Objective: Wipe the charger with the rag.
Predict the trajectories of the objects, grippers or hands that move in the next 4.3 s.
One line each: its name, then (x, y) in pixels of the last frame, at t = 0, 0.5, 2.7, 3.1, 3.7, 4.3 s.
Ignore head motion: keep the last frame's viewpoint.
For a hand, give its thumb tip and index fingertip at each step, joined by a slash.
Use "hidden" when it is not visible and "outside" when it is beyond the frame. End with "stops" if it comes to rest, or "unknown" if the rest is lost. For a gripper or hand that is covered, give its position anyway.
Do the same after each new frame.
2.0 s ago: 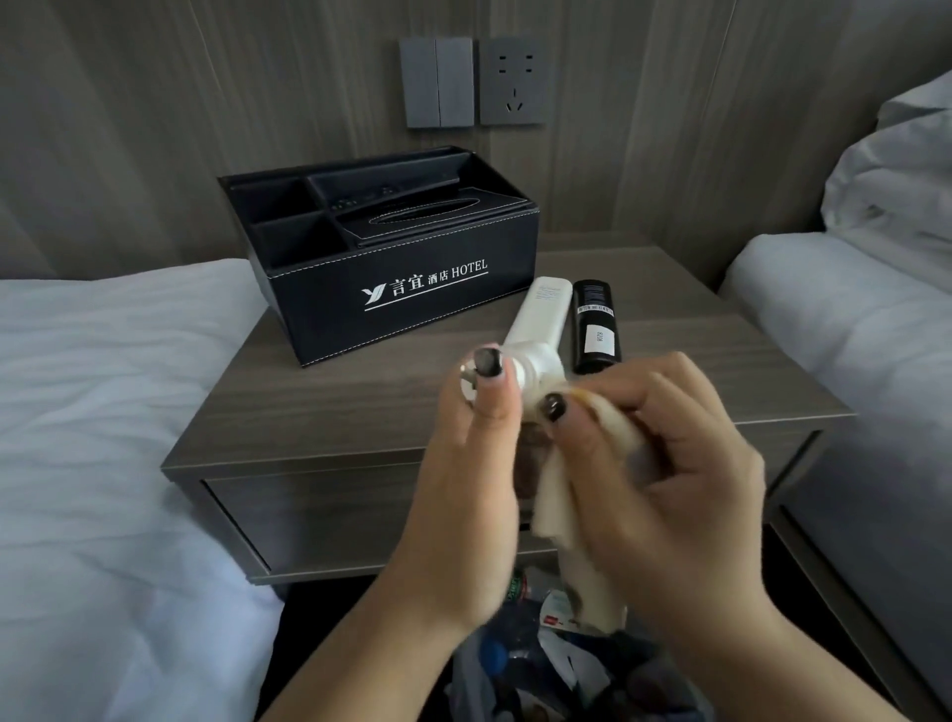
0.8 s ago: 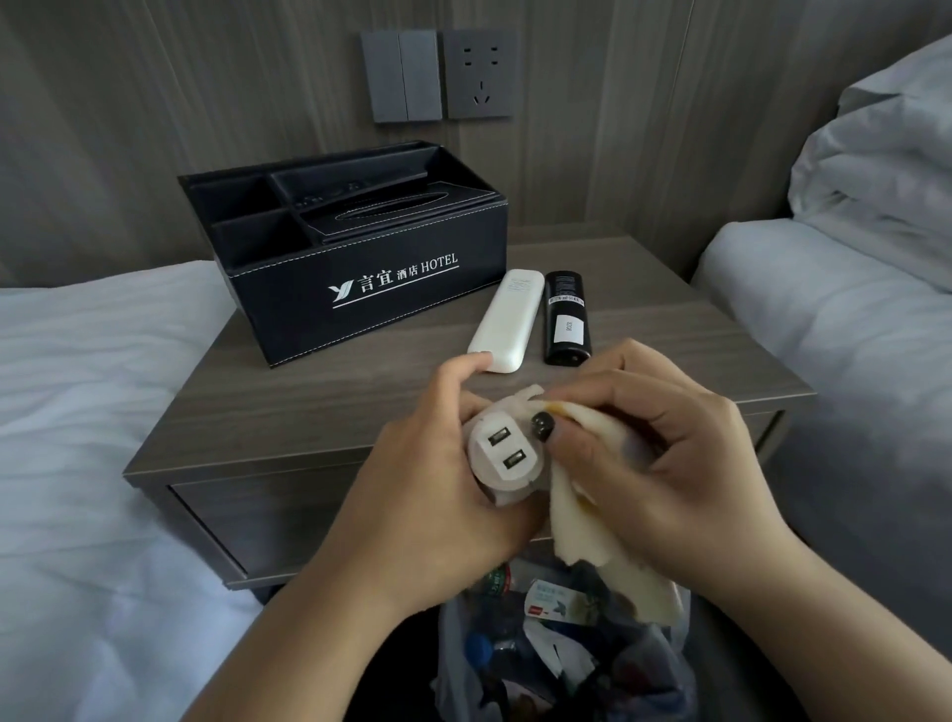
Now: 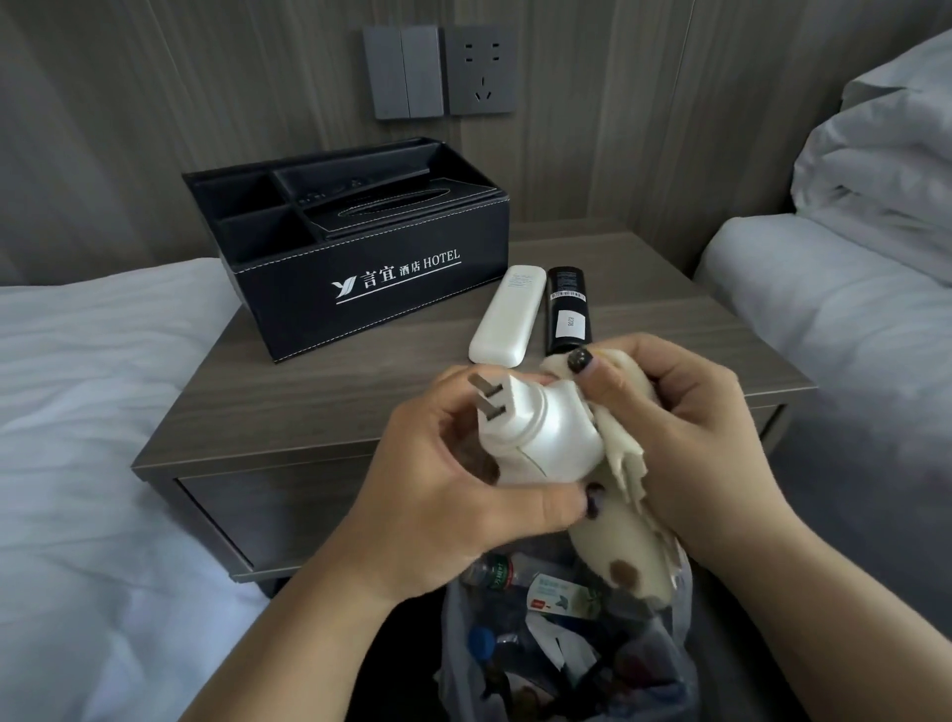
white plug-in charger with clear bottle: (541, 432) (535, 375) (493, 388) (500, 373) (492, 386) (543, 372)
cream polka-dot rag: (622, 484) (597, 464) (551, 528) (557, 531) (565, 535) (625, 427)
left hand: (579, 508)/(559, 407) (566, 389)/(541, 348) (537, 369)/(510, 351) (563, 394)/(490, 343) (582, 368)/(496, 346) (565, 443)/(531, 324)
right hand: (576, 363)/(564, 380) (612, 348)/(593, 357) (547, 414)/(554, 437) unknown

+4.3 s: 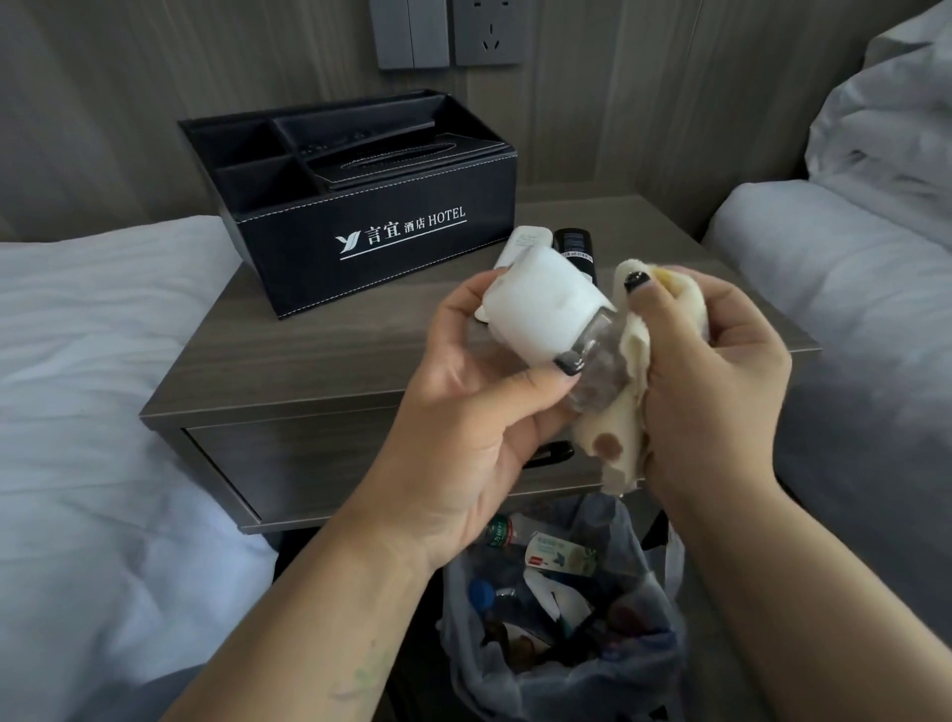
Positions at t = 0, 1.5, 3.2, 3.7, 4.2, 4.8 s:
white plug-in charger with clear bottle: (553, 320) (489, 267) (547, 368) (572, 357) (626, 342) (648, 210)
cream polka-dot rag: (632, 380) (632, 433) (628, 389) (631, 433) (605, 523) (739, 400)
left hand: (575, 390)/(542, 273) (540, 309)/(336, 212) (552, 395)/(529, 321) (619, 392)/(560, 331) (670, 423)/(612, 328) (696, 266)/(617, 174)
right hand: (644, 279)/(641, 278) (613, 333)/(630, 361) (647, 279)/(619, 304) (625, 323)/(606, 343) (674, 354)/(604, 346) (745, 293)/(703, 314)

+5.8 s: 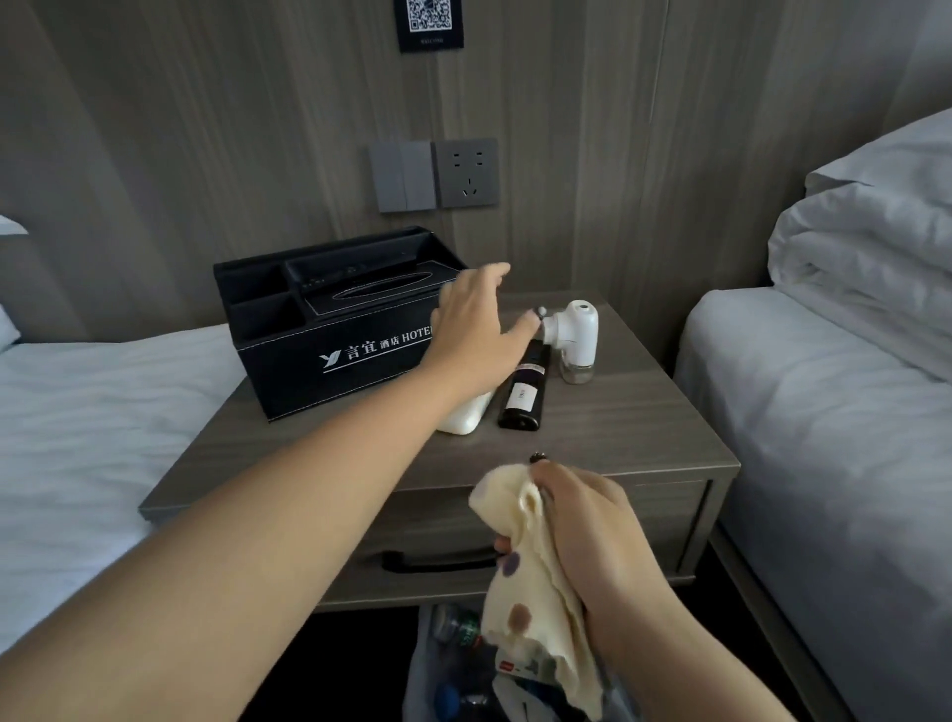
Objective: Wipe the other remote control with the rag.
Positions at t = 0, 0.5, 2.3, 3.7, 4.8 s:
cream polka-dot rag: (528, 581) (433, 577) (512, 573) (416, 514) (498, 521)
slim black TV remote control: (357, 277) (371, 266) (365, 437) (427, 477) (475, 466)
left hand: (533, 310)/(505, 264) (352, 282)/(337, 259) (331, 406)/(386, 394) (401, 443)/(485, 455) (474, 503)/(479, 415)
right hand: (530, 477)/(512, 514) (443, 495)/(435, 548) (508, 478)/(491, 485) (433, 516)/(409, 483) (505, 457)/(472, 476)

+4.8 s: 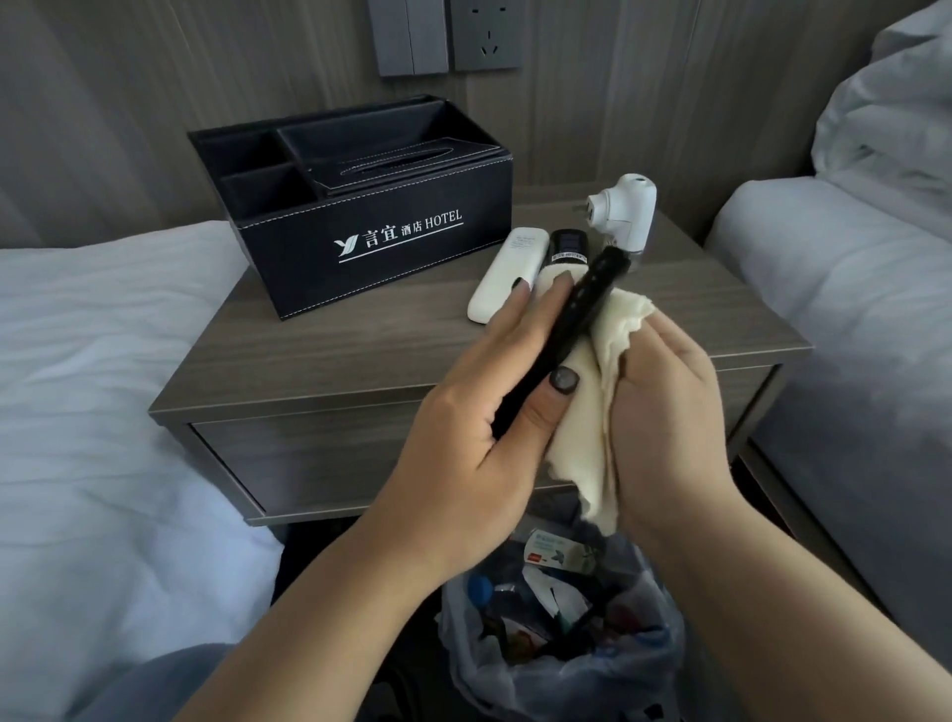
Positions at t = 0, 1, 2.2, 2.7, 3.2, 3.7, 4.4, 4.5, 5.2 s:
cream polka-dot rag: (592, 399) (429, 460) (549, 326) (563, 326) (599, 321) (564, 337) (508, 382) (507, 370) (505, 371)
slim black TV remote control: (562, 339) (396, 296) (515, 371) (520, 377) (537, 384) (516, 365) (474, 345) stops
left hand: (571, 377)/(570, 277) (390, 280)/(452, 287) (511, 330)/(560, 289) (509, 335)/(577, 336) (521, 338)/(590, 338) (497, 321)/(574, 324) (451, 307)/(529, 321) (463, 311)/(529, 355) (469, 307)/(521, 341)
right hand: (589, 331)/(570, 345) (434, 441)/(422, 385) (566, 294)/(541, 267) (590, 289)/(572, 257) (618, 270)/(604, 244) (584, 293)/(576, 262) (525, 350)/(509, 315) (523, 344)/(503, 312) (517, 329)/(497, 300)

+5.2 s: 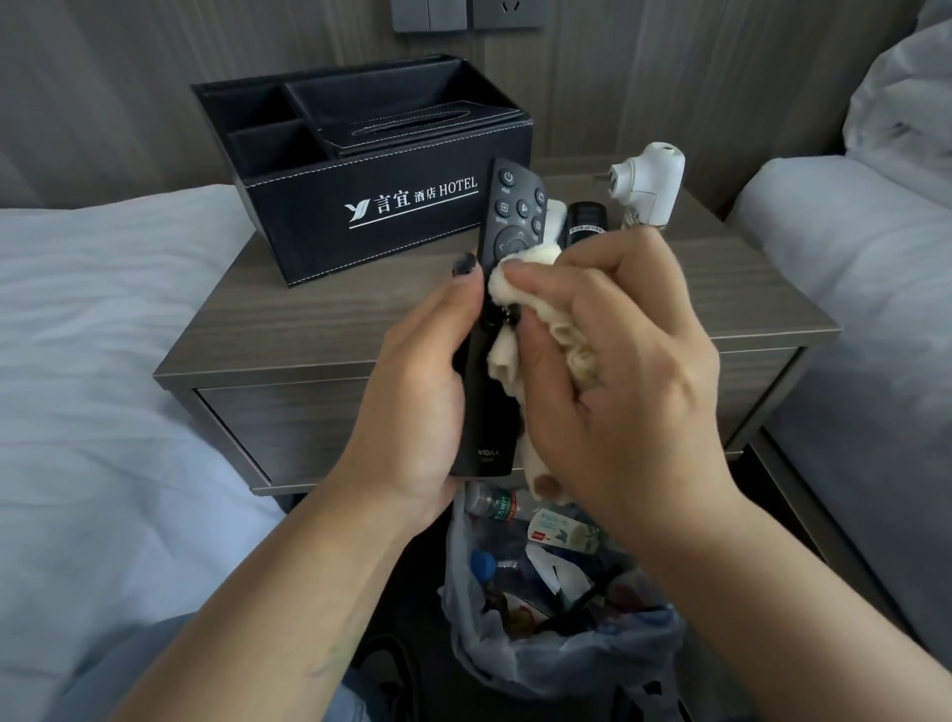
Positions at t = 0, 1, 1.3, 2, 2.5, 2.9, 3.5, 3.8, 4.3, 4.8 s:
cream polka-dot rag: (528, 339) (487, 384) (440, 430) (547, 320) (498, 400) (638, 366) (667, 356) (631, 359) (612, 365) (586, 378)
slim black TV remote control: (495, 316) (432, 284) (408, 292) (521, 381) (453, 321) (474, 185) (506, 226) (491, 246) (488, 258) (485, 271)
left hand: (493, 270)/(546, 308) (402, 242)/(494, 284) (372, 241)/(459, 276) (523, 303)/(567, 362) (432, 270)/(513, 260) (495, 187)/(489, 197) (498, 229)/(485, 248) (485, 215)/(478, 219) (555, 241)/(530, 217) (322, 204)/(284, 178)
right hand: (543, 295)/(522, 264) (507, 338)/(486, 308) (454, 410)/(422, 390) (571, 284)/(554, 240) (512, 364)/(486, 332) (624, 298)/(602, 277) (664, 292)/(642, 278) (629, 293)/(605, 281) (610, 299)/(580, 290) (579, 326)/(550, 316)

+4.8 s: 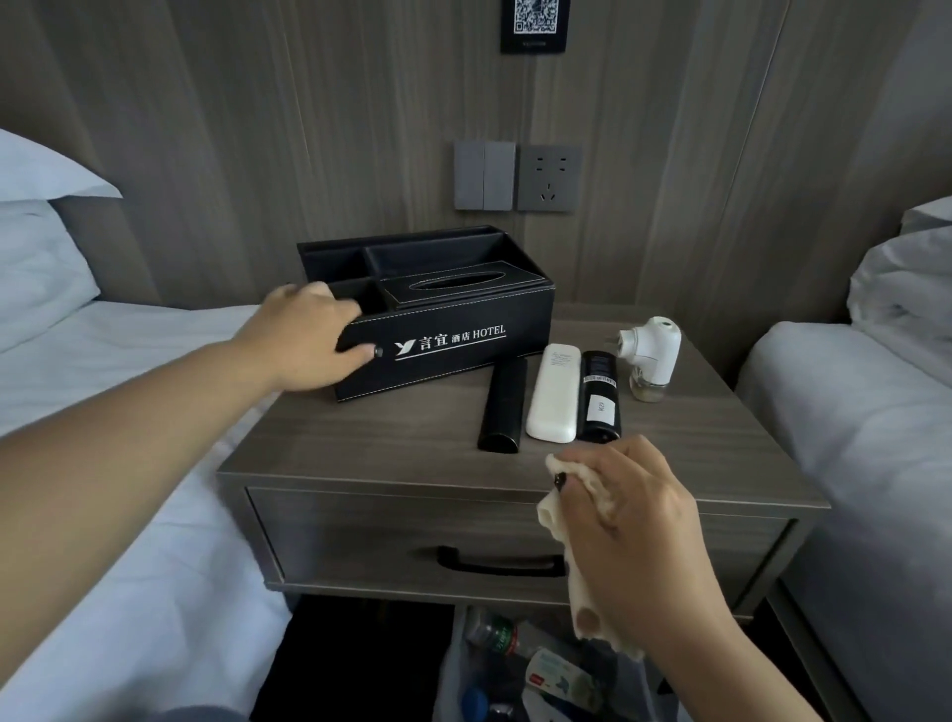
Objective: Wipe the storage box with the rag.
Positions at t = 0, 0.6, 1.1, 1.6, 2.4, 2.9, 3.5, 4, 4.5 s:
cream polka-dot rag: (574, 529) (505, 560) (536, 541) (471, 477) (639, 486) (820, 660) (652, 611) (344, 494) (457, 468)
slim black TV remote control: (504, 403) (504, 403) (498, 412) (466, 385) (462, 370) (459, 360) stops
black leather hotel storage box: (430, 310) (317, 348) (276, 338) (252, 310) (454, 370) (606, 448) (555, 469) (636, 464) (632, 466)
left hand: (377, 342)/(352, 318) (304, 389)/(243, 417) (200, 385)/(113, 441) (179, 332)/(114, 395) (235, 396)/(186, 467) (431, 443)/(383, 481) (319, 374)/(358, 469) (295, 373)/(360, 388) (305, 380)/(352, 391)
right hand: (572, 479)/(546, 468) (499, 491)/(479, 485) (470, 456)/(520, 458) (440, 421)/(467, 417) (597, 357)/(657, 271) (812, 510)/(914, 438) (636, 359)/(703, 391) (343, 499)/(319, 447) (482, 488)/(432, 437)

